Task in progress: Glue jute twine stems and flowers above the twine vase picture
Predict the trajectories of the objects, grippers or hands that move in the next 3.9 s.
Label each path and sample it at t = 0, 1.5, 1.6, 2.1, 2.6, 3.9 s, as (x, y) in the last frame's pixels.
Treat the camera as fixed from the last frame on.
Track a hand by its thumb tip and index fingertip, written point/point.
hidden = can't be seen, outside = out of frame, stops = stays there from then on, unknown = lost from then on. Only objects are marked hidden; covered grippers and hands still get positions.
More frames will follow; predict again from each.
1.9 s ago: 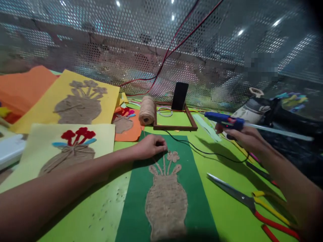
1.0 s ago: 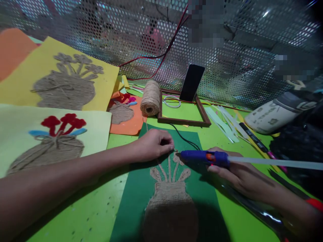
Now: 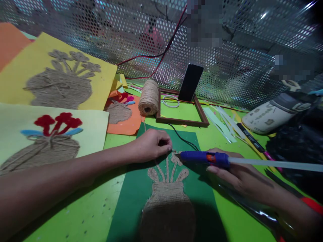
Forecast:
blue hot glue gun: (210, 159) (210, 135) stops
loose strand of jute twine: (145, 127) (146, 132) (147, 132) (145, 132) (148, 134) (149, 131)
left hand: (172, 147)/(169, 151) (172, 156)/(168, 160) (172, 156)/(167, 161) (172, 158)/(167, 164) (176, 159)/(170, 165) (174, 158)/(171, 165)
right hand: (208, 168)/(205, 165) (191, 167)/(184, 163) (186, 167)/(179, 165) (183, 165)/(175, 159) (183, 163)/(176, 161) (190, 155)/(181, 157)

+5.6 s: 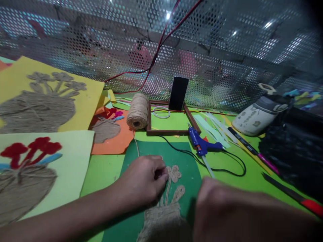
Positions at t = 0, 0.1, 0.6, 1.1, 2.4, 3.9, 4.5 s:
loose strand of jute twine: (138, 149) (139, 147) (139, 147) (139, 148) (139, 147) (134, 141) (129, 151)
left hand: (165, 172)/(163, 182) (166, 173)/(163, 182) (163, 172)/(163, 177) (163, 174)/(161, 180) (162, 174)/(161, 178) (167, 161)/(164, 165) (173, 167)/(180, 167)

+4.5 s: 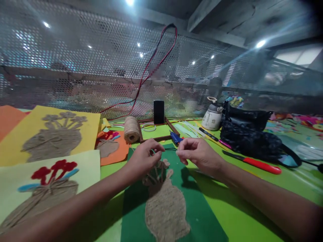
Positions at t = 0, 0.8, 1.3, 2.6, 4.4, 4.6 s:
scissors with red and yellow handles: (228, 179) (228, 179) (228, 179) (213, 172) (188, 164) (188, 165)
left hand: (160, 152)/(165, 152) (162, 153)/(165, 155) (159, 155)/(161, 156) (168, 176)/(159, 175) (156, 159)/(155, 163) (159, 161)/(157, 167)
right hand: (177, 154)/(182, 154) (206, 133)/(211, 135) (236, 166)/(249, 166) (231, 178)/(213, 166) (202, 167)/(189, 160) (203, 167)/(189, 160)

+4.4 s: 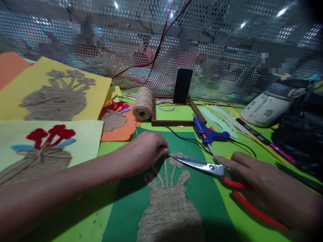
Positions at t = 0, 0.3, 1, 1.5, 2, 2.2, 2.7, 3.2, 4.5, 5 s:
blue hot glue gun: (208, 134) (208, 134) (208, 134) (208, 134) (208, 134) (208, 134) (208, 134) (208, 134) (250, 110) (208, 152)
scissors with red and yellow handles: (212, 168) (213, 169) (213, 170) (238, 189) (277, 219) stops
loose strand of jute twine: (137, 132) (140, 133) (139, 126) (128, 126) (124, 127) (125, 129) (125, 129) (124, 129) (124, 127) (125, 126)
left hand: (167, 150)/(164, 154) (171, 154)/(167, 160) (170, 136)/(166, 142) (156, 145)/(158, 146) (157, 146)/(155, 144) (156, 146)/(155, 144) (156, 146)/(158, 141) (156, 146)/(158, 142) stops

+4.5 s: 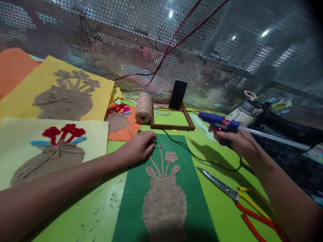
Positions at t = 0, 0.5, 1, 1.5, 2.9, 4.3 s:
blue hot glue gun: (224, 124) (194, 153) (196, 157) (195, 160) (198, 156) (209, 129)
right hand: (217, 132)/(211, 131) (194, 159)/(189, 161) (193, 165)/(188, 159) (193, 167)/(188, 162) (194, 162)/(189, 157) (211, 136)/(208, 128)

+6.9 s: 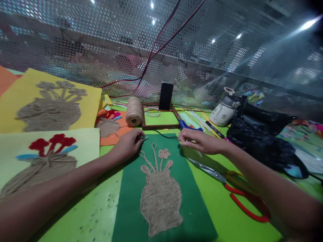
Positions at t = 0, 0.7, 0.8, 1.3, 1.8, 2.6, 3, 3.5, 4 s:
loose strand of jute twine: (118, 134) (117, 135) (117, 135) (128, 146) (143, 153) (143, 153) (143, 153) hidden hidden
left hand: (144, 140)/(144, 138) (143, 140)/(145, 138) (142, 140)/(145, 138) (154, 130)/(150, 134) (195, 191)/(206, 168) (181, 148)/(180, 154) (219, 207)/(216, 226) (188, 145)/(189, 147) unknown
right hand: (183, 145)/(184, 147) (180, 159)/(183, 163) (189, 161)/(192, 163) (195, 169)/(204, 166) (187, 180)/(187, 184) (200, 178)/(195, 181) (216, 181)/(205, 186) (189, 169)/(185, 170) (149, 136)/(143, 128)

